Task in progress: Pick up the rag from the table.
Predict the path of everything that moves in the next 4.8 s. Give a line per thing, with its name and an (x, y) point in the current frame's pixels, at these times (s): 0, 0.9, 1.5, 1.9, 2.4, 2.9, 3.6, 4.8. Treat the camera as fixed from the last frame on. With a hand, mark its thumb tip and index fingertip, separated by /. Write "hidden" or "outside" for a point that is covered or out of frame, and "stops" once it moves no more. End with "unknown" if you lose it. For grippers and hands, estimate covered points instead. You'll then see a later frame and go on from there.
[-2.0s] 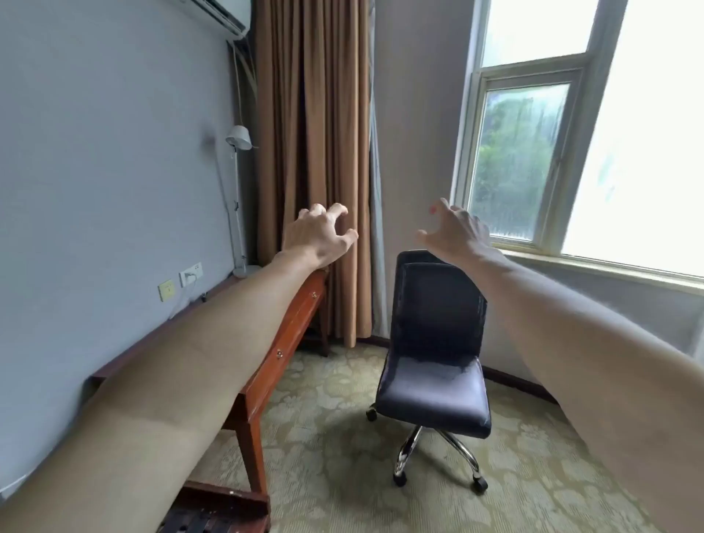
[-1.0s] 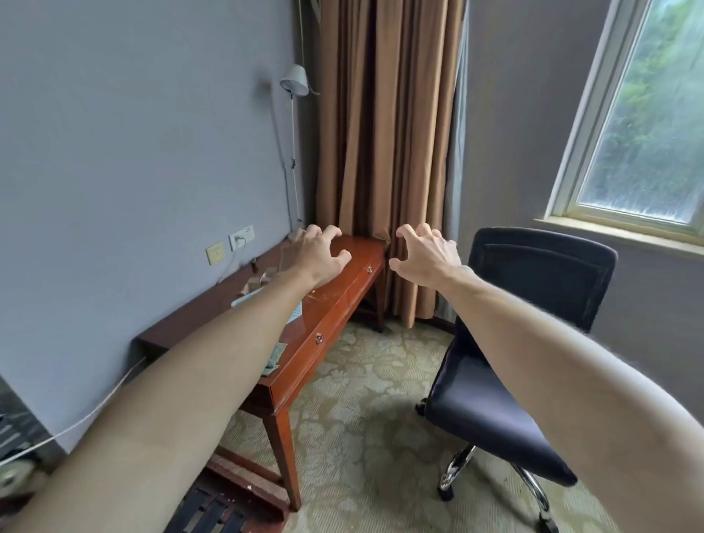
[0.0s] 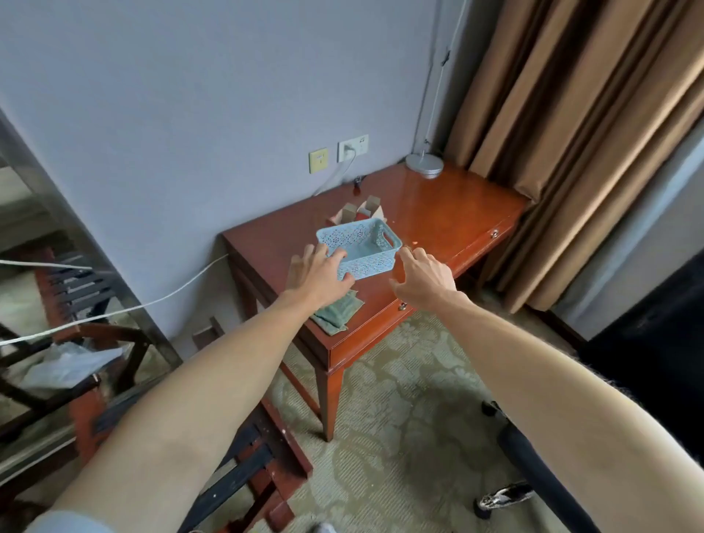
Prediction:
green rag: (338, 311) (338, 311) (338, 311) (335, 310) (342, 319) (340, 319) (352, 312) (606, 423)
left hand: (351, 270)/(342, 250) (336, 292)/(324, 286) (331, 301)/(315, 294) (325, 302)/(306, 293) (331, 308)/(316, 294) (319, 299)/(322, 298) (334, 295)/(340, 282) (592, 395)/(596, 397)
right hand: (390, 276)/(399, 252) (357, 294)/(357, 283) (347, 306)/(341, 290) (348, 311)/(342, 300) (346, 299)/(340, 286) (344, 304)/(338, 280) (371, 285)/(361, 280) (671, 449)/(657, 429)

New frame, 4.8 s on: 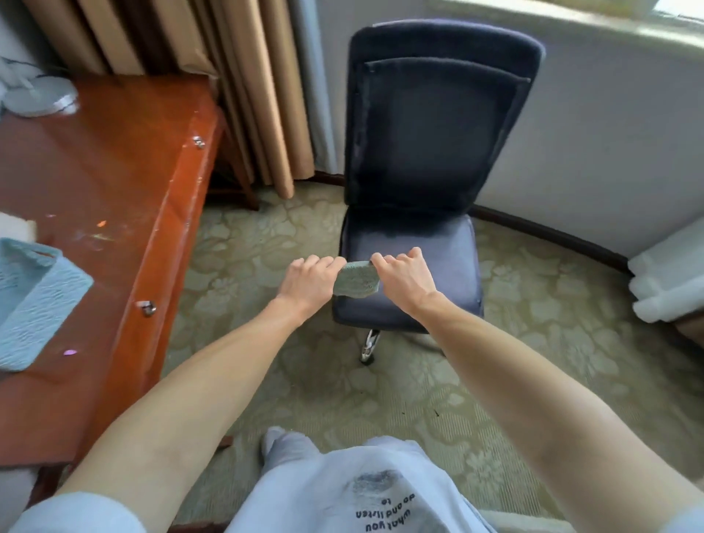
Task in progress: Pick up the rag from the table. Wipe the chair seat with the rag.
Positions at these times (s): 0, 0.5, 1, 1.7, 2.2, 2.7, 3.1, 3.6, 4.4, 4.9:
green rag: (356, 279) (457, 264) (483, 239) (526, 242) (528, 252) (515, 262) (476, 270) (454, 256) (457, 243) (462, 235)
left hand: (328, 274)/(334, 270) (434, 253)/(445, 244) (460, 224)/(472, 219) (509, 242)/(512, 235) (523, 261)/(518, 249) (509, 266)/(505, 258) (472, 272)/(467, 263) (451, 257)/(439, 249) (465, 253)/(443, 252) (465, 255)/(443, 250)
right hand: (392, 270)/(380, 261) (494, 259)/(483, 252) (514, 234)/(506, 232) (552, 230)/(539, 229) (552, 236)/(538, 239) (533, 246)/(524, 248) (483, 251)/(476, 252) (458, 240)/(452, 230) (467, 240)/(455, 231) (468, 243)/(455, 237)

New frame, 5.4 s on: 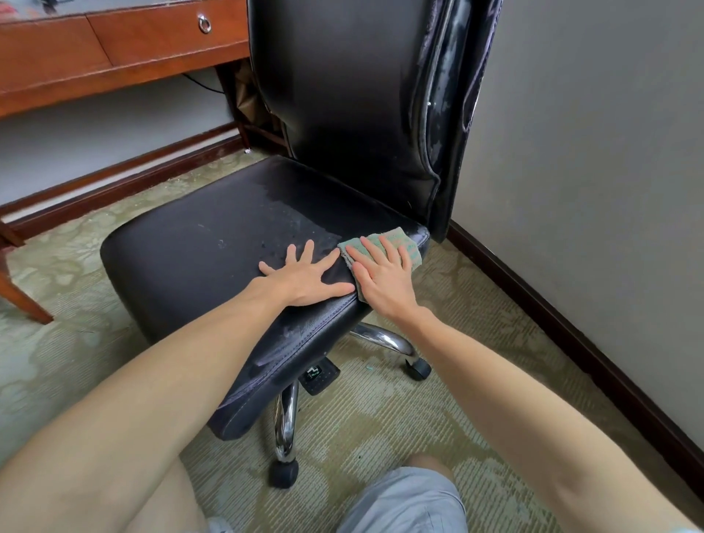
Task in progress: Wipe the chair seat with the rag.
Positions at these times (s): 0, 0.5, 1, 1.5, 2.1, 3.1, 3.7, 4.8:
green rag: (380, 258) (405, 255) (368, 283) (406, 244) (396, 248) (402, 246) (382, 256) (379, 264)
left hand: (355, 285)/(339, 248) (336, 298)/(330, 257) (335, 299)/(329, 257) (347, 291)/(338, 251) (351, 289)/(340, 250) (354, 286)/(342, 248) (328, 285)/(318, 248) (332, 284)/(320, 248)
right hand: (357, 261)/(350, 246) (395, 247)/(393, 231) (350, 288)/(345, 263) (398, 240)/(400, 226) (387, 244)/(382, 227) (395, 240)/(392, 223) (372, 254)/(364, 237) (368, 264)/(375, 243)

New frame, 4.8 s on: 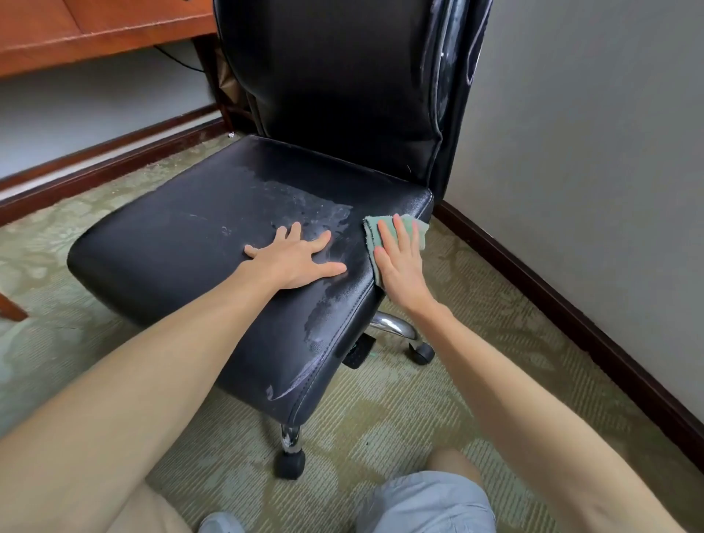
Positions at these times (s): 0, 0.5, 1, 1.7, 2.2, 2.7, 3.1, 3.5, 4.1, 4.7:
green rag: (392, 244) (389, 256) (360, 293) (307, 331) (341, 292) (366, 275) (345, 317) (345, 314) (334, 326) (315, 304)
black leather swivel chair: (313, 187) (313, 189) (304, 195) (276, 201) (264, 206) (258, 200) (258, 195) (256, 198) (250, 202) (260, 208)
left hand: (345, 265)/(329, 229) (345, 266)/(329, 230) (322, 280)/(318, 242) (294, 293)/(304, 254) (277, 307)/(292, 266) (322, 298)/(318, 260) (323, 294)/(325, 258) (323, 302)/(325, 261) (309, 309)/(315, 266) (240, 315)/(267, 277)
right hand: (382, 244)/(386, 222) (381, 255)/(379, 232) (352, 289)/(360, 258) (298, 326)/(314, 290) (332, 289)/(348, 263) (361, 276)/(375, 255) (338, 317)/(356, 286) (341, 317)/(365, 288) (329, 321)/(354, 294) (300, 302)/(326, 274)

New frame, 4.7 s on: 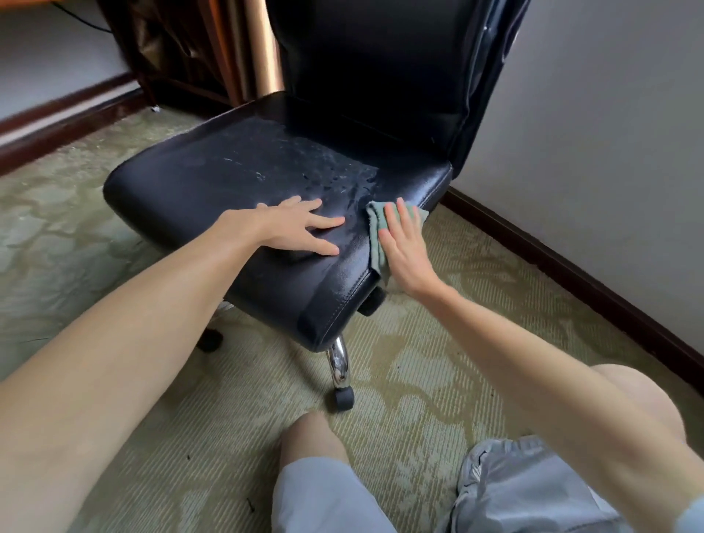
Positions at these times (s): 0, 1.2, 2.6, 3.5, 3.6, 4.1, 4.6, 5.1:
green rag: (391, 231) (366, 239) (383, 191) (394, 221) (392, 221) (421, 199) (357, 247) (327, 265)
black leather swivel chair: (341, 148) (359, 158) (360, 133) (368, 148) (369, 150) (363, 149) stops
left hand: (336, 246)/(341, 216) (302, 222)/(305, 203) (321, 192)/(311, 168) (350, 212)/(346, 180) (346, 214)/(344, 182) (356, 211)/(348, 180) stops
right hand: (384, 228)/(391, 206) (350, 238)/(345, 215) (356, 189)/(349, 171) (371, 221)/(380, 196) (375, 218)/(380, 192) (406, 196)/(410, 183) (341, 246)/(362, 215) (303, 269)/(327, 236)

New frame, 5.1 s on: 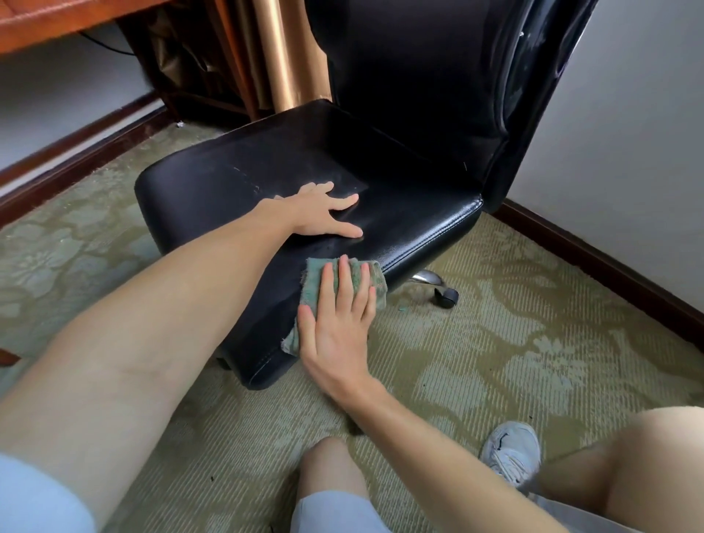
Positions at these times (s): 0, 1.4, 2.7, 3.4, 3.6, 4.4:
green rag: (333, 297) (425, 222) (423, 153) (421, 148) (416, 142) (366, 124)
black leather swivel chair: (368, 165) (365, 157) (342, 131) (331, 134) (322, 129) (303, 126)
left hand: (362, 233)/(355, 196) (369, 229)/(360, 193) (384, 161)/(370, 126) (356, 164)/(350, 134) (353, 165)/(349, 136) (324, 161)/(322, 131)
right hand: (306, 304)/(333, 264) (416, 214)/(431, 189) (413, 150)/(409, 136) (409, 147)/(408, 137) (407, 138)/(410, 126) (342, 125)/(340, 117)

